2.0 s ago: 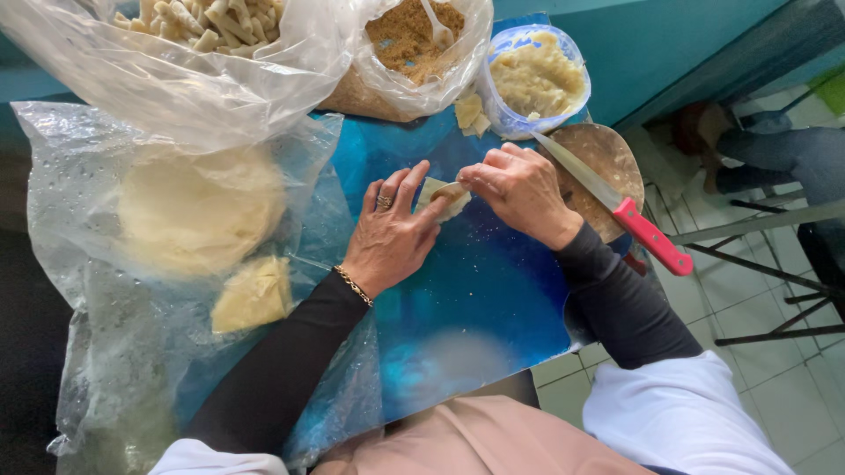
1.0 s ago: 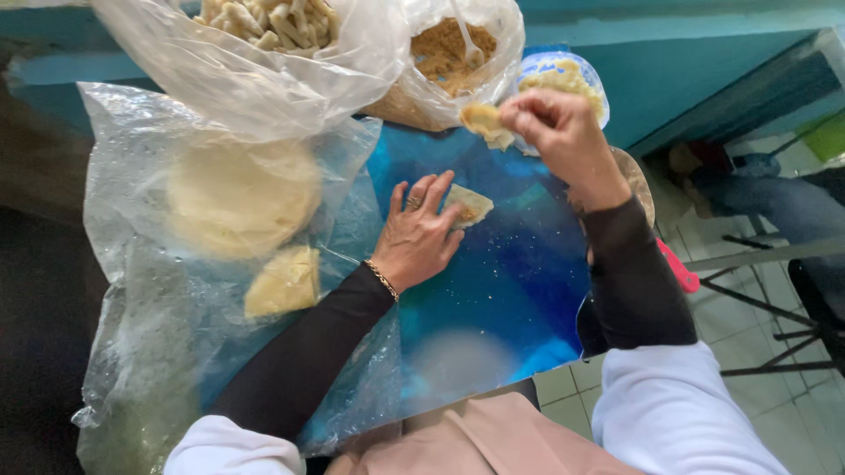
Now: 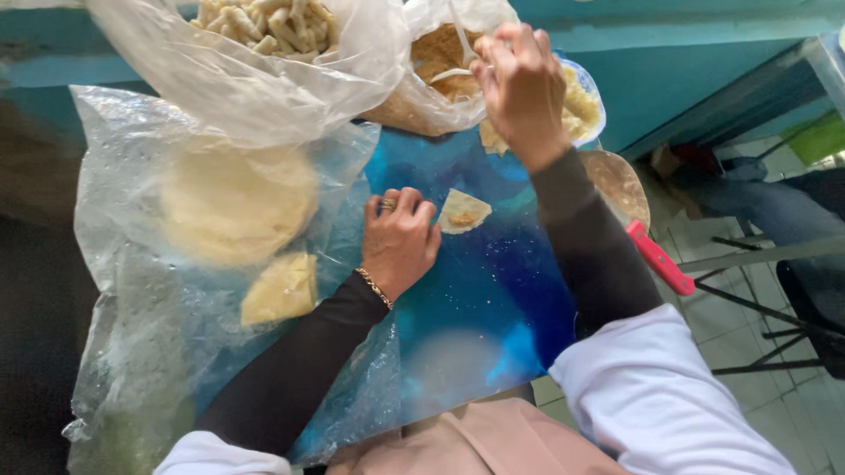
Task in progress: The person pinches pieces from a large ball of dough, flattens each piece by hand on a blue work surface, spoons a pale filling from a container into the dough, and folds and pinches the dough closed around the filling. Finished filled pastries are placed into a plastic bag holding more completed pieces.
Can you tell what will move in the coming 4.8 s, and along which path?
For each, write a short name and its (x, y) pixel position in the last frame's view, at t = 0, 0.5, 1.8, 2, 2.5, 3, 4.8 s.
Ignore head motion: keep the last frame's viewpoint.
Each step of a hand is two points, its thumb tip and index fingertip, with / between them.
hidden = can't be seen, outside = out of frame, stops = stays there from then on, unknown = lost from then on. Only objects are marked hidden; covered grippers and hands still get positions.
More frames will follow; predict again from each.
left hand: (437, 227)/(430, 214) (438, 220)/(431, 223) (448, 205)/(442, 201) (455, 219)/(449, 214) (457, 217)/(450, 218) (459, 212)/(457, 215) (257, 402)/(244, 386)
right hand: (483, 72)/(483, 57) (483, 213)/(487, 205) (462, 216)/(465, 209) (460, 211)/(460, 207) (469, 235)/(471, 223) (465, 229)/(474, 217) (301, 78)/(299, 47)

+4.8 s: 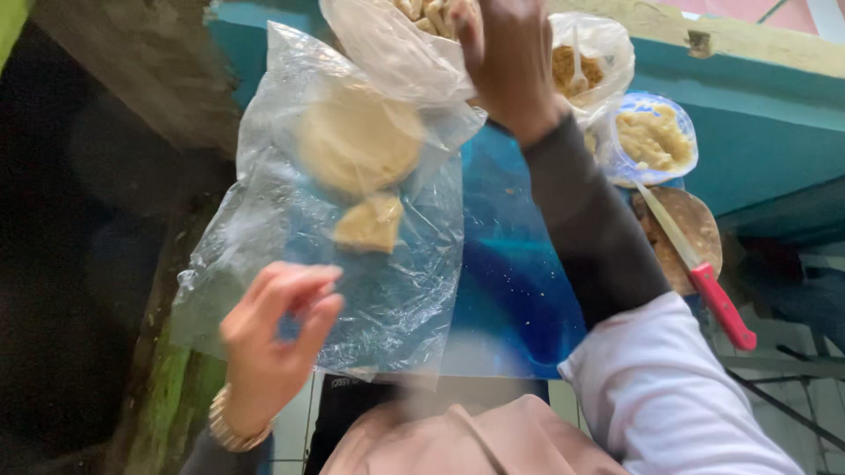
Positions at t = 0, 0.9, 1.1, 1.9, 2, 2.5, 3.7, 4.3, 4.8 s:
wedge-shaped stack of dough wrappers: (370, 224) (370, 224) (370, 224) (261, 444) outside (470, 164) (481, 147) stops
flat clear plastic bag: (343, 222) (332, 207) (321, 200) (318, 216) (316, 214) (323, 206) stops
thin triangular dough wrapper: hidden hidden hidden hidden hidden hidden hidden (513, 138) (529, 256)
left hand: (335, 298)/(330, 281) (339, 323)/(343, 305) (341, 240)/(331, 217) (257, 430)/(260, 386) (236, 457)/(253, 405) (479, 142)/(469, 135) (457, 153)/(466, 121) (476, 177)/(487, 154) (507, 234)/(513, 228)
right hand: (448, 50)/(458, 23) (387, 343)/(385, 337) (382, 341)/(380, 337) (378, 352)/(379, 336) (360, 369)/(358, 344) (530, 273)/(533, 254) (482, 157)/(486, 148) (533, 129)/(525, 132) (529, 291)/(528, 269)

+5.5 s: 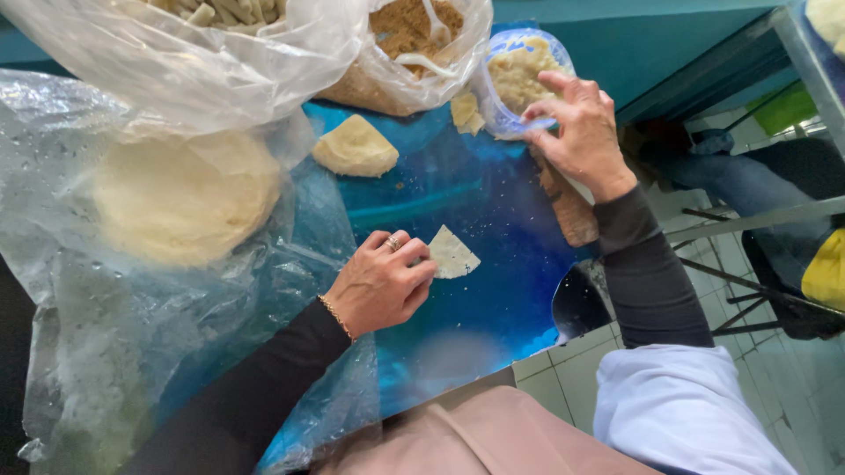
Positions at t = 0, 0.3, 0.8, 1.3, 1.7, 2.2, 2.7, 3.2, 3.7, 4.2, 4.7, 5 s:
small white plastic spoon: (421, 62) (421, 62) (421, 62) (421, 62) (421, 62) (433, 43) (445, 23) (460, 244) (458, 247) (485, 186) (408, 55) (421, 58)
left hand: (424, 283)/(425, 276) (427, 280)/(430, 270) (426, 281)/(428, 272) (426, 281)/(428, 271) (426, 279)/(428, 271) (426, 277)/(426, 271) (425, 273)/(429, 264) (425, 278)/(434, 263) (425, 286)/(441, 256) (424, 279)/(434, 254) (414, 257)/(405, 254) (414, 260)/(403, 255)
right hand: (526, 135)/(531, 119) (516, 195)/(497, 178) (484, 230)/(447, 219) (498, 201)/(466, 197) (417, 25)/(417, 21) (412, 37)/(418, 44) (467, 24)/(468, 31) (481, 234)/(481, 231) (478, 239)/(481, 237) (510, 172)/(506, 173) (406, 29)/(421, 19) (466, 229)/(474, 223)

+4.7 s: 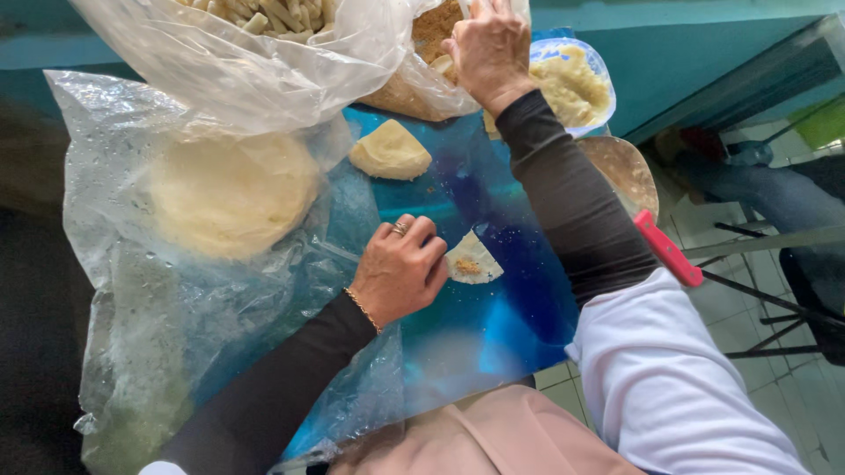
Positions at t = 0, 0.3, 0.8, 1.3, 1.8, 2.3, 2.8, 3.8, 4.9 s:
left hand: (442, 261)/(433, 257) (441, 264)/(431, 259) (454, 268)/(446, 261) (459, 274)/(460, 268) (462, 252)/(455, 241) (466, 255)/(460, 255) (462, 254)/(460, 253) (466, 234)/(465, 229) (449, 220)/(439, 217)
right hand: (443, 38)/(458, 28) (495, 235)/(504, 230) (484, 275)/(495, 260) (474, 276)/(475, 263) (476, 273)/(477, 261) (472, 266)/(480, 253) (476, 252)/(484, 246) (480, 251)/(480, 225) (402, 149)/(401, 140)

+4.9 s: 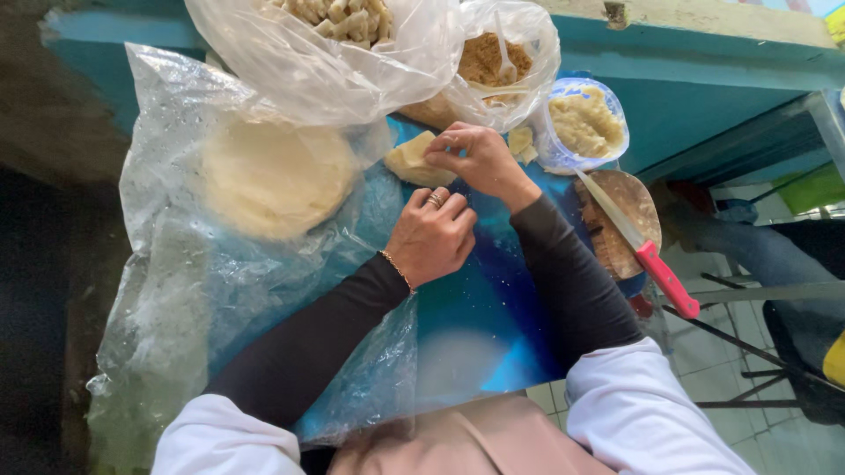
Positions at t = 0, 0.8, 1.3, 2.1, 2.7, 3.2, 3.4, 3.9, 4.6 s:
small white plastic spoon: (494, 91) (494, 91) (494, 91) (494, 91) (494, 91) (494, 91) (494, 91) (494, 91) (472, 76)
thin triangular dough wrapper: hidden (437, 139) (479, 234) (494, 273) stops
left hand: (468, 232)/(459, 228) (432, 196)/(430, 165) (436, 198)/(439, 174) (468, 288)/(467, 280) (467, 289)/(468, 280) (467, 288)/(467, 279) (468, 288)/(469, 279) stops
right hand: (429, 162)/(429, 154) (457, 132)/(454, 130) (508, 242)/(506, 235) (579, 176)/(573, 161) (525, 270)/(496, 249) (547, 254)/(517, 242) (545, 249)/(517, 226) (569, 125)/(557, 111) (481, 70)/(477, 72)

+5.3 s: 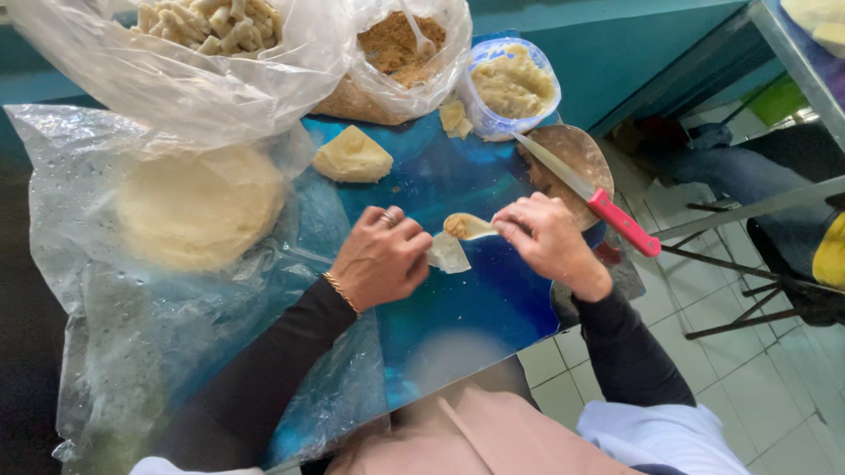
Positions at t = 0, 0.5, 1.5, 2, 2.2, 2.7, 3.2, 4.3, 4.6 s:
small white plastic spoon: (471, 227) (458, 248) (469, 149) (413, 59) stops
left hand: (423, 263)/(418, 256) (416, 255)/(420, 247) (419, 253)/(411, 243) (426, 255)/(418, 252) (428, 252)/(420, 245) (437, 259)/(436, 246) (427, 266)/(426, 243) (442, 264)/(440, 257) (441, 258)/(439, 253)
right hand: (498, 223)/(499, 222) (485, 247)/(485, 242) (507, 144)/(500, 143) (460, 169)/(466, 166) (469, 264)/(479, 259) (463, 267)/(470, 259) (456, 277)/(458, 254) (450, 267)/(450, 254) (451, 257)/(458, 251)

